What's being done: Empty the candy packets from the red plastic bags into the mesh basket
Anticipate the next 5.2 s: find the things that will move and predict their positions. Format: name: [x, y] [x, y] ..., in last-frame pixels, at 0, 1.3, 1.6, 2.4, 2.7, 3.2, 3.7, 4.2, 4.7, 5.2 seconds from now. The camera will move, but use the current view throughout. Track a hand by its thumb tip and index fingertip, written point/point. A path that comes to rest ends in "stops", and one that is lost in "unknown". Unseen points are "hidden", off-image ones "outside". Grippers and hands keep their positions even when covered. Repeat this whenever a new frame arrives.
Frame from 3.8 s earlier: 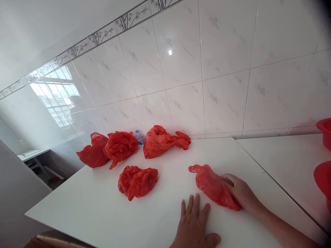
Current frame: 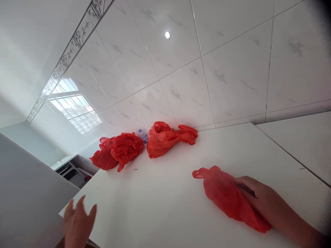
red plastic bag, bundled: [229, 196] hidden [221, 185] [223, 189] [224, 191] [223, 188] [229, 194] [226, 193] [222, 188] [224, 192]
red plastic bag with loop handles: [188, 134] [190, 131] [210, 147] [220, 150] [210, 149] [215, 137] [215, 137] [215, 137] [214, 136] [213, 141]
small red plastic bag: hidden hidden [191, 139] [187, 141] [183, 152] [183, 150] [192, 148] [188, 141] [190, 141] [190, 140]
left hand: [95, 201]/[88, 194] [193, 144]/[189, 137] [192, 145]/[191, 144] [216, 158]/[213, 143] [208, 154]/[212, 153] [207, 146]/[200, 133] [188, 153]/[189, 151] [211, 147]/[207, 135] [215, 147]/[216, 142] [198, 146]/[191, 140]

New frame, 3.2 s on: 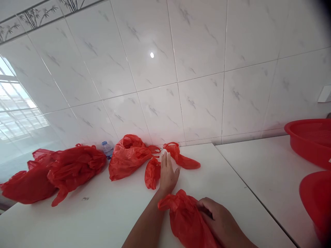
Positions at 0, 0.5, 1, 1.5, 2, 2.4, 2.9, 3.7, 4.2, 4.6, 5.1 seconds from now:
red plastic bag, bundled: [189, 220] [197, 230] [193, 226] [185, 219] [187, 227] [187, 226] [187, 224] [187, 226] [187, 226] [187, 226] [190, 230]
red plastic bag with loop handles: [182, 158] [182, 158] [182, 158] [183, 158] [181, 170] [181, 170] [187, 165] [177, 157] [179, 156] [183, 154] [178, 154]
small red plastic bag: [152, 173] [163, 170] [159, 162] [161, 161] [162, 160] [158, 159] [159, 168] [157, 158] [154, 161] stops
left hand: [177, 167]/[171, 154] [158, 175]/[158, 173] [180, 169]/[177, 156] [184, 168]/[185, 163] [169, 167]/[163, 160] [167, 162]/[165, 153] [188, 179]/[190, 176] [157, 163]/[156, 158] [181, 170]/[176, 156] [176, 170]/[180, 170] [185, 185]/[187, 186]
right hand: [200, 210]/[199, 216] [204, 212]/[201, 218] [202, 211]/[200, 217] [198, 210]/[194, 212] [198, 213]/[193, 212] [199, 212]/[195, 213] [198, 212]/[194, 211] [197, 212]/[195, 212] [197, 211]/[194, 212] [197, 213]/[194, 212] [201, 210]/[195, 209]

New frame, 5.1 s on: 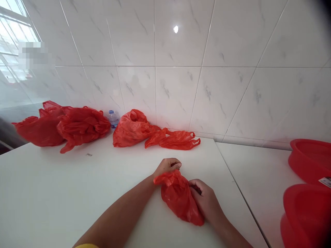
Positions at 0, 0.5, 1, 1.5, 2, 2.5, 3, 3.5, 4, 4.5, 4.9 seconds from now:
red plastic bag, bundled: [179, 196] [188, 194] [188, 189] [186, 178] [177, 178] [91, 160] [85, 166] stops
red plastic bag with loop handles: [179, 140] [179, 140] [179, 140] [179, 140] [179, 140] [179, 140] [179, 140] [183, 150] [175, 151] [172, 161] [175, 153]
left hand: [180, 165]/[181, 166] [176, 191]/[181, 164] [172, 162]/[178, 163] [163, 157]/[165, 162] [171, 174]/[175, 175] [91, 162]/[83, 158] [131, 163]/[128, 154] [172, 165]/[170, 150] [168, 155]/[161, 144] [167, 158]/[161, 148] [149, 152]/[147, 147]
right hand: [190, 186]/[185, 185] [198, 182]/[197, 181] [203, 179]/[200, 177] [213, 175]/[215, 175] [197, 182]/[194, 180] [197, 176]/[194, 176] [183, 156]/[185, 147] [181, 160]/[181, 161] [186, 164]/[184, 159] [177, 168]/[176, 167] [205, 158]/[202, 158]

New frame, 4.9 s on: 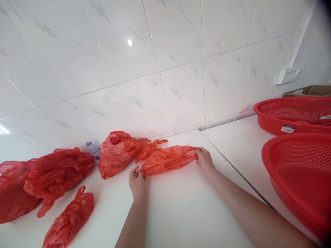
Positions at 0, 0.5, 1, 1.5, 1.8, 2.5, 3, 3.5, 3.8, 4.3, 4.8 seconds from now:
red plastic bag with loop handles: [168, 159] [166, 168] [162, 161] [170, 165] [171, 164] [172, 168] [172, 173] [182, 174] [181, 170] [177, 170] [178, 177]
left hand: [142, 170]/[139, 166] [168, 173]/[160, 160] [155, 167]/[157, 168] [149, 167]/[154, 164] [153, 166]/[159, 163] [156, 169]/[152, 163] [159, 177]/[160, 167] [162, 179]/[170, 170] [152, 177]/[160, 166] [172, 176]/[180, 170] [175, 191]/[172, 169]
right hand: [195, 152]/[193, 152] [181, 162]/[182, 165] [165, 180]/[156, 175] [181, 157]/[181, 154] [180, 163]/[176, 164] [176, 170]/[179, 165] [183, 180]/[185, 178] [172, 176]/[168, 173] [179, 174]/[178, 160] [177, 176]/[175, 163] [181, 172]/[178, 165]

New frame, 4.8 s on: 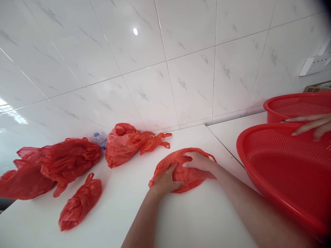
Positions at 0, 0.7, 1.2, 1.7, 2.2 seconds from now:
red plastic bag with loop handles: [182, 170] [182, 171] [180, 169] [180, 174] [175, 174]
left hand: [179, 183]/[176, 162] [173, 165]/[174, 157] [168, 164]/[163, 153] [163, 165]/[165, 155] [165, 165]/[167, 157]
right hand: [185, 165]/[182, 158] [182, 159]/[180, 155] [183, 159]/[181, 160] [169, 153]/[167, 153] [176, 146]/[172, 153]

